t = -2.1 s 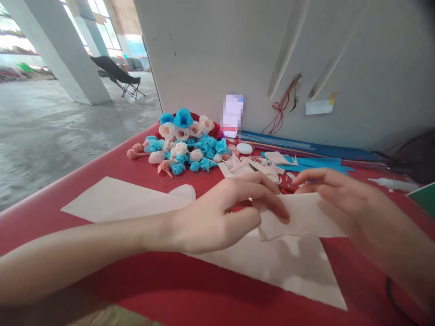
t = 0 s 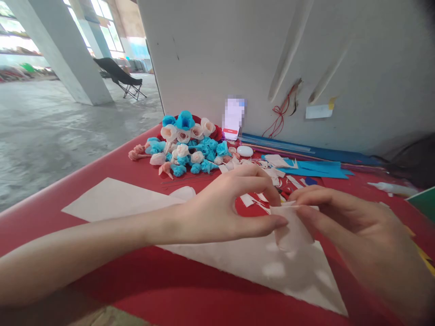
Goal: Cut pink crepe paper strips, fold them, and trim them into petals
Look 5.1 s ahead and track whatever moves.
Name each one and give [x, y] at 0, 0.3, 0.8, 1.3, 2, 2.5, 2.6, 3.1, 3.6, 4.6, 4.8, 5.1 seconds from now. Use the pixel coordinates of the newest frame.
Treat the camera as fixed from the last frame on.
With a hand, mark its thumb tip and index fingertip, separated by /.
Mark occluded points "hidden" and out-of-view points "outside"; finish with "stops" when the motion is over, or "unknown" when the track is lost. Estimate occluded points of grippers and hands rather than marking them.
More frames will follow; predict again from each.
folded pink crepe paper piece: [294, 226] [293, 219] [306, 223] [289, 228] [287, 218] [284, 209] [284, 205] [282, 199] [288, 204] [273, 202] [276, 204] [274, 213]
left hand: [284, 221]/[279, 218] [294, 228]/[285, 223] [289, 223]/[295, 224] [286, 207]/[288, 212] [291, 226]/[270, 238] [285, 209]/[279, 224] [280, 206]/[271, 198] [273, 203]/[260, 195] [279, 198]/[284, 205] [279, 199]/[277, 247] [282, 211]/[263, 250] [277, 222]/[257, 250]

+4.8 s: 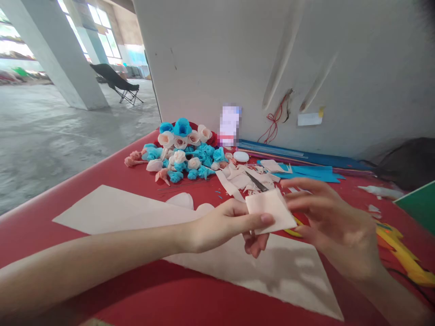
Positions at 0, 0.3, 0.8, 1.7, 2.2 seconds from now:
folded pink crepe paper piece: [271, 210] [269, 219] [263, 222] [261, 217] [258, 212]
scissors with red and yellow handles: [262, 187] [262, 187] [262, 187] [262, 187] [271, 195]
left hand: [277, 217]/[259, 256] [273, 228]/[254, 257] [263, 224]/[242, 245] [259, 220]/[240, 243] [258, 215]/[254, 238]
right hand: [292, 222]/[292, 207] [277, 212]/[262, 209] [266, 212]/[264, 223] [270, 202]/[265, 211] [291, 218]/[277, 196]

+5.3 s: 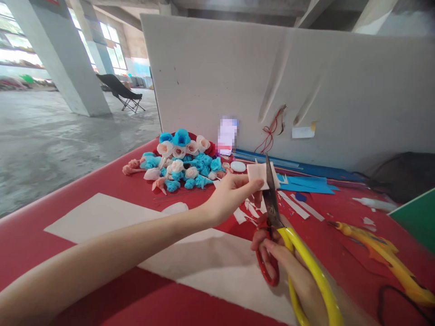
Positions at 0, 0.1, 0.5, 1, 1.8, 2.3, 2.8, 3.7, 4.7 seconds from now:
folded pink crepe paper piece: [261, 176] [262, 182] [264, 185] [261, 170] [262, 177] [263, 179] [266, 176] [263, 169] [262, 177]
scissors with red and yellow handles: [273, 214] [275, 211] [278, 213] [287, 202] [284, 209] [281, 215] [285, 213] [285, 211] [284, 209]
left hand: [265, 179]/[258, 203] [268, 185]/[257, 210] [274, 191]/[263, 213] [268, 176]/[264, 202] [271, 184]/[255, 207] [273, 185]/[258, 212] [273, 184]/[256, 209] [262, 171]/[256, 191] [264, 178]/[252, 197]
right hand: [260, 230]/[252, 227] [260, 229]/[252, 226] [269, 221]/[273, 255] [273, 225]/[263, 226] unknown

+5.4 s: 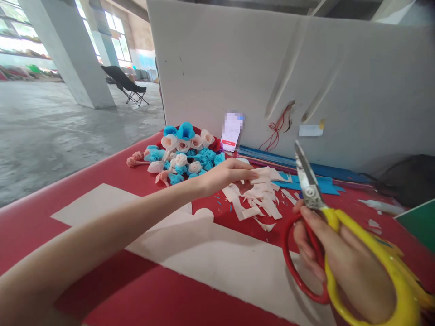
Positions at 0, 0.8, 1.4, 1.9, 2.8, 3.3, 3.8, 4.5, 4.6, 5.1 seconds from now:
folded pink crepe paper piece: [260, 175] [282, 222] [290, 240] [269, 170] [265, 173] [270, 174] [273, 173] [269, 171] [269, 171] [266, 167]
scissors with red and yellow handles: [312, 196] [309, 190] [329, 190] [298, 198] [285, 206] [287, 207] [290, 208] [289, 208] [289, 208] [285, 209]
left hand: [261, 176]/[249, 189] [275, 230]/[262, 227] [309, 248]/[264, 275] [278, 173]/[267, 201] [275, 177]/[257, 199] [281, 180]/[267, 204] [283, 178]/[268, 205] [274, 174]/[272, 194] [272, 173]/[270, 191] [270, 169]/[256, 192]
right hand: [297, 207]/[305, 255] [282, 219]/[293, 228] [289, 232]/[296, 213] [278, 230]/[281, 233] [274, 225]/[263, 223] [276, 222]/[270, 238] [280, 227]/[274, 231] [277, 235]/[271, 246] [277, 236]/[272, 250] [269, 241]/[258, 239]

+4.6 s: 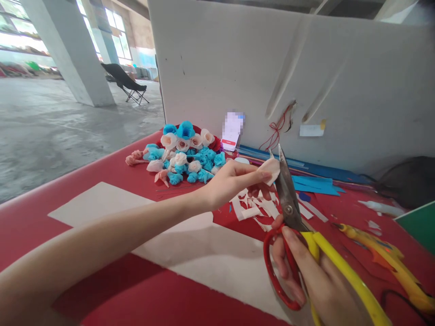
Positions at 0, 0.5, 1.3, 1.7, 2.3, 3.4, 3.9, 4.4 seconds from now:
folded pink crepe paper piece: [269, 171] [267, 167] [271, 179] [271, 176] [264, 177] [275, 223] [280, 230] [294, 227]
scissors with red and yellow handles: [290, 209] [286, 210] [288, 209] [290, 209] [284, 210] [301, 192] [323, 187] [354, 183]
left hand: [273, 173]/[271, 192] [271, 169]/[256, 192] [275, 182]/[257, 202] [275, 178]/[254, 200] [264, 180]/[247, 194] [273, 229]/[257, 235] [272, 238]/[257, 240] [287, 196]/[262, 238]
right hand: [277, 238]/[272, 251] [268, 242]/[258, 240] [274, 231]/[261, 251] [280, 226]/[279, 256] [278, 225]/[280, 263] [282, 224]/[285, 222] [297, 218]/[297, 223] [305, 224]/[312, 213]

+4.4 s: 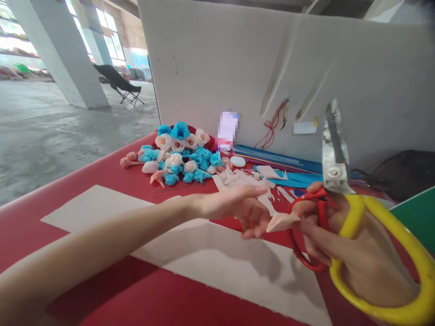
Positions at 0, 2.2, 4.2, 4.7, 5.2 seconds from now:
folded pink crepe paper piece: [283, 222] [274, 192] [253, 187] [257, 175] [264, 187]
scissors with red and yellow handles: [336, 177] hidden [297, 204] [291, 213] [290, 214]
left hand: [275, 192]/[252, 234] [286, 195]/[282, 225] [267, 190]/[239, 212] [269, 173]/[265, 202] [278, 184]/[263, 212]

